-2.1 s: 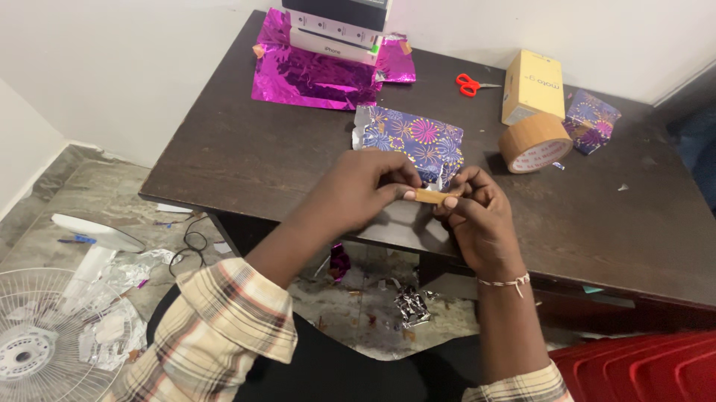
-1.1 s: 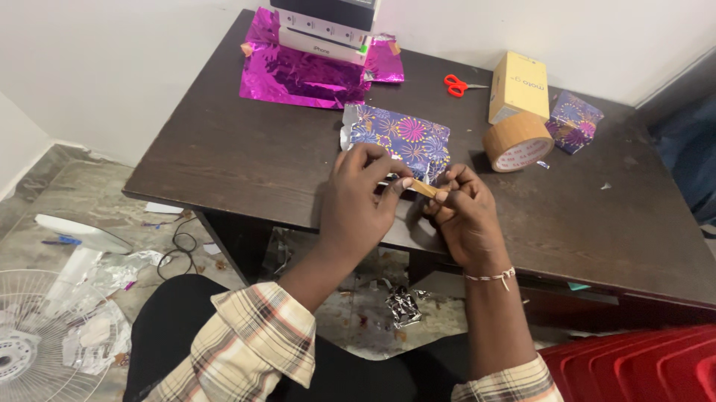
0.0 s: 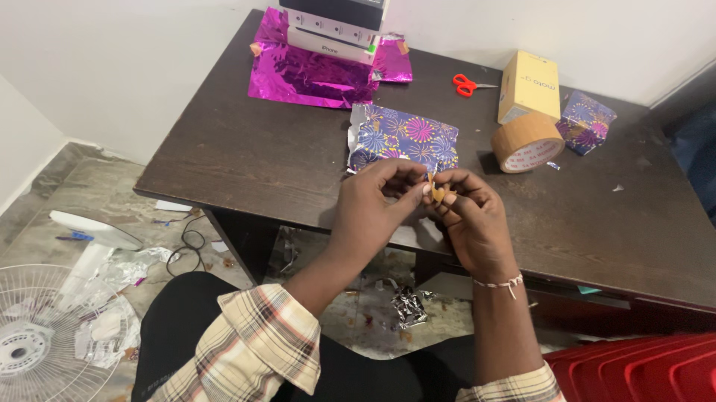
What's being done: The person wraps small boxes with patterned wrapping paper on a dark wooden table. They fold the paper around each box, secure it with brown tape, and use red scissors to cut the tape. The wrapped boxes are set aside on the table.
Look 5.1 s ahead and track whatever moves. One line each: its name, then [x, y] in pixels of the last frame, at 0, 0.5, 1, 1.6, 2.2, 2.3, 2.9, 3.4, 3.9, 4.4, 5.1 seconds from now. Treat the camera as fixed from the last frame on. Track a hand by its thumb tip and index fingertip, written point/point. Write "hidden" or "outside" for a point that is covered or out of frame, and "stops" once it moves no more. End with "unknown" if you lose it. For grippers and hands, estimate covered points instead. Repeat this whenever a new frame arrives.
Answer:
strip of brown tape: [436, 192] [437, 193] [435, 197] [442, 195] [443, 192] [443, 192] [447, 190] [444, 190] [446, 188] [456, 189] [445, 189]
right hand: [447, 193]/[440, 179] [447, 195]/[435, 182] [443, 196]/[433, 185] [453, 193]/[437, 185] [456, 190]/[434, 182] [455, 190]/[433, 180] [461, 194]/[442, 183] [461, 194]/[441, 181] [469, 188]/[471, 177] [474, 196]/[482, 181] [454, 196]/[469, 177]

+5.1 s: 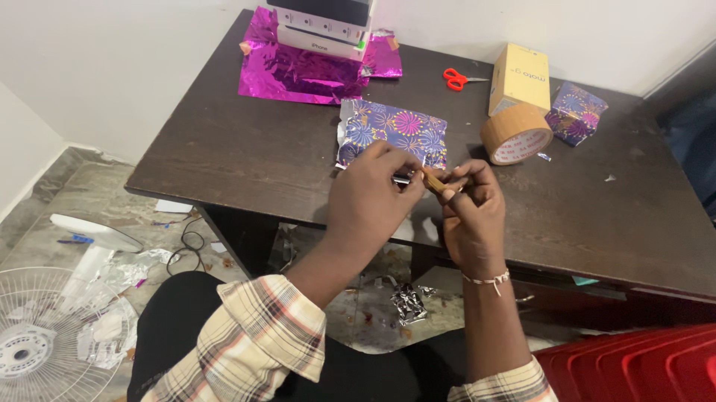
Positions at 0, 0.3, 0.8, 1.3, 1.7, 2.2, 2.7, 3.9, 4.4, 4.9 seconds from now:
strip of brown tape: [436, 183] [431, 182] [423, 178] [410, 195] [416, 192] [435, 198] [432, 195] [422, 205] [434, 191] [430, 203]
left hand: [423, 175]/[411, 166] [418, 175]/[407, 169] [415, 180]/[411, 173] [406, 173]/[412, 179] [402, 179]/[403, 174] [426, 208]/[429, 188] [417, 200]/[419, 194] [404, 198]/[401, 191] [398, 185]/[392, 181] [411, 198]/[405, 191]
right hand: [446, 190]/[460, 171] [439, 197]/[456, 185] [424, 208]/[437, 200] [410, 211]/[417, 202] [432, 202]/[433, 194] [456, 199]/[445, 200] [433, 198]/[442, 172] [415, 206]/[429, 177] [433, 197]/[459, 168] [421, 204]/[448, 176]

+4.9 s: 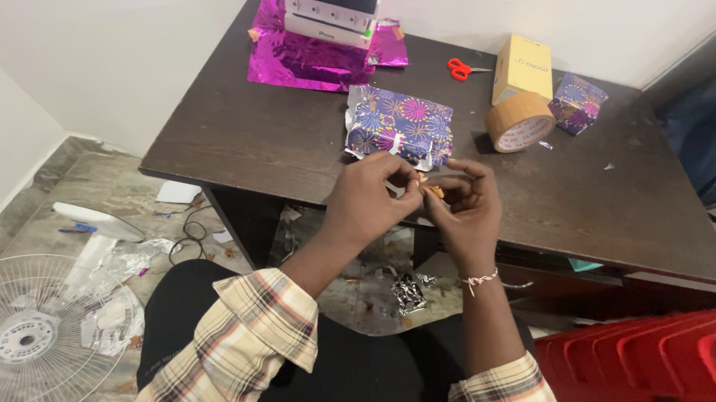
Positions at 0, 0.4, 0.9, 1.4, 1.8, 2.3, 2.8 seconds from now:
strip of brown tape: [434, 190] [436, 190] [432, 190] [445, 178] [441, 173] [440, 188] [402, 171]
left hand: [415, 184]/[409, 177] [418, 186]/[410, 181] [421, 190]/[405, 186] [402, 166]/[391, 163] [381, 198]/[352, 193] [428, 206]/[424, 179] [401, 185]/[398, 179]
right hand: [424, 192]/[451, 164] [426, 192]/[455, 162] [429, 192]/[451, 162] [444, 179]/[461, 147] [444, 175]/[447, 169] [431, 193]/[435, 187] [447, 188]/[441, 181]

